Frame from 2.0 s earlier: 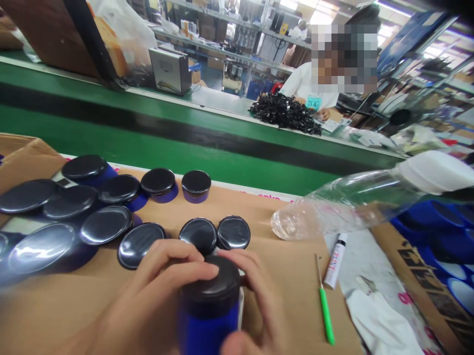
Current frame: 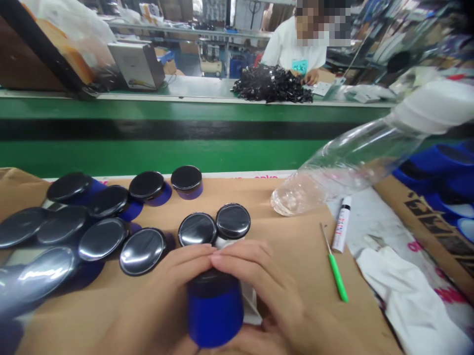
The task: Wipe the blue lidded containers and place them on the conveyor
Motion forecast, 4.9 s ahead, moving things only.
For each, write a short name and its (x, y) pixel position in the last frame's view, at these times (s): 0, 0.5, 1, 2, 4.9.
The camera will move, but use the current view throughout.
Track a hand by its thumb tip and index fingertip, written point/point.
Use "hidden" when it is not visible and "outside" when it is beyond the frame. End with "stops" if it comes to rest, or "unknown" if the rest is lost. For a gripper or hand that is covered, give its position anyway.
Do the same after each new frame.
blue container with black lid: (215, 304) (214, 318) (213, 315) (254, 235) (255, 274)
blue container with black lid: (150, 188) (150, 188) (150, 188) (150, 188) (156, 199)
left hand: (203, 307)/(218, 258) (199, 321)/(215, 277) (204, 314)/(215, 268) (150, 196)/(147, 168) (175, 203)/(157, 176)
right hand: (209, 348)/(214, 259) outside/(204, 283) outside/(206, 276) (270, 236)/(250, 208) (298, 288)/(253, 225)

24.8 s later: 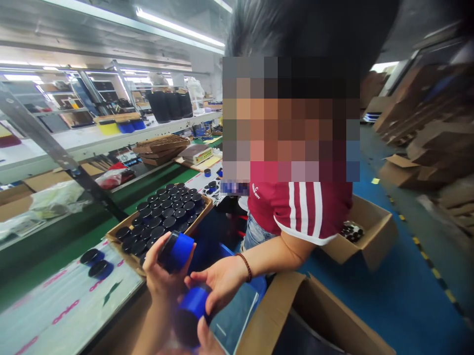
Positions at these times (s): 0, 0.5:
blue container with black lid: (192, 315) (206, 329)

